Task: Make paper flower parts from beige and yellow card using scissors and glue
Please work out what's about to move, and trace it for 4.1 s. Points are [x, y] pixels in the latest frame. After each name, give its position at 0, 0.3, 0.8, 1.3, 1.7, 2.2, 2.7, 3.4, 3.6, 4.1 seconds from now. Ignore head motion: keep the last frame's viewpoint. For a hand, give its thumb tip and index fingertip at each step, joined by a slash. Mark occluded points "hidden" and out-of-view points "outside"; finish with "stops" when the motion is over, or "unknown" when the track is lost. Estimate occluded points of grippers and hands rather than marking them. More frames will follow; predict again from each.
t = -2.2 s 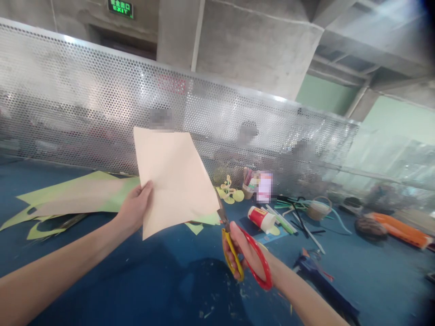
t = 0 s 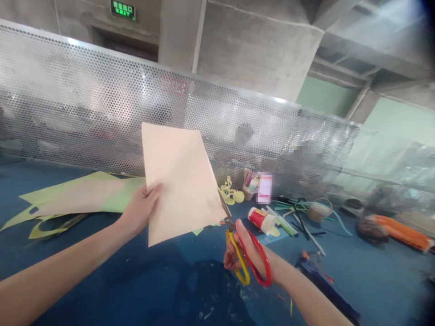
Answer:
beige card sheet: [180, 181] [184, 184] [185, 184] [185, 184] [185, 183] [189, 189] [185, 185] [191, 191] stops
red and yellow scissors: [237, 237] [241, 235] [240, 236] [239, 235] [239, 235] [244, 236] [243, 233] [246, 235] stops
left hand: [166, 186]/[168, 183] [170, 187]/[171, 186] [169, 187]/[171, 186] [170, 187]/[172, 187] [169, 186]/[171, 186] [173, 190]/[175, 187] [169, 187]/[171, 185] [176, 192]/[177, 189] stops
right hand: [232, 221]/[232, 251] [237, 218]/[231, 250] [234, 219]/[234, 247] [234, 218]/[236, 246] [233, 221]/[239, 247] [242, 218]/[235, 245] [244, 215]/[232, 248] [243, 215]/[234, 247] [242, 215]/[230, 246] [244, 218]/[239, 253]

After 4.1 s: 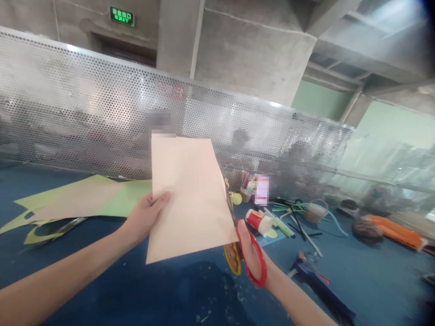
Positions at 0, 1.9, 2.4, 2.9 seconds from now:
beige card sheet: [188, 195] [197, 204] stops
left hand: [173, 195]/[175, 194] [180, 202]/[180, 200] stops
right hand: [239, 220]/[235, 255] [247, 219]/[224, 220] [247, 215]/[222, 218] [245, 219]/[225, 222]

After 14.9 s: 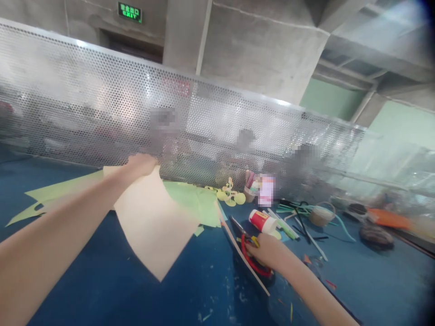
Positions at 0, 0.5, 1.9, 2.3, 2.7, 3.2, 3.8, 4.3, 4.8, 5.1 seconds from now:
beige card sheet: [169, 231] [155, 211] stops
narrow beige card strip: [239, 253] [239, 257] [237, 284] [240, 277] [225, 283] [224, 285] [209, 271] [204, 266] [201, 271] [200, 273]

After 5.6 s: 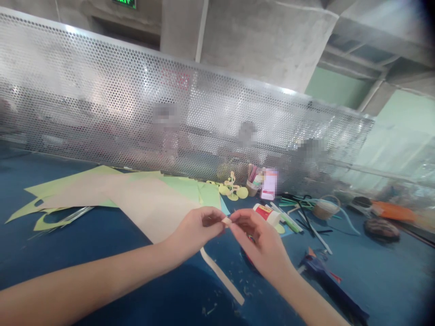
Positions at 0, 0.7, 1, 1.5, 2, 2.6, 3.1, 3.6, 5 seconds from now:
narrow beige card strip: [207, 258] [206, 264] [206, 264] [206, 262] [209, 258] [194, 271] [189, 270] [194, 271] [189, 270]
left hand: [229, 225]/[230, 226] [229, 232]/[232, 227] [236, 239]/[233, 230] [234, 229]/[234, 228] [236, 233]/[237, 229] [230, 233]/[232, 238] [232, 228]/[232, 239] [236, 231]/[236, 239] [233, 227]/[232, 231]
right hand: [234, 223]/[233, 220] [234, 224]/[232, 232] [236, 236]/[236, 242] [240, 224]/[239, 230] [239, 225]/[238, 230] [238, 226]/[237, 232] [238, 222]/[237, 229] [237, 225]/[235, 235] [237, 222]/[237, 231]

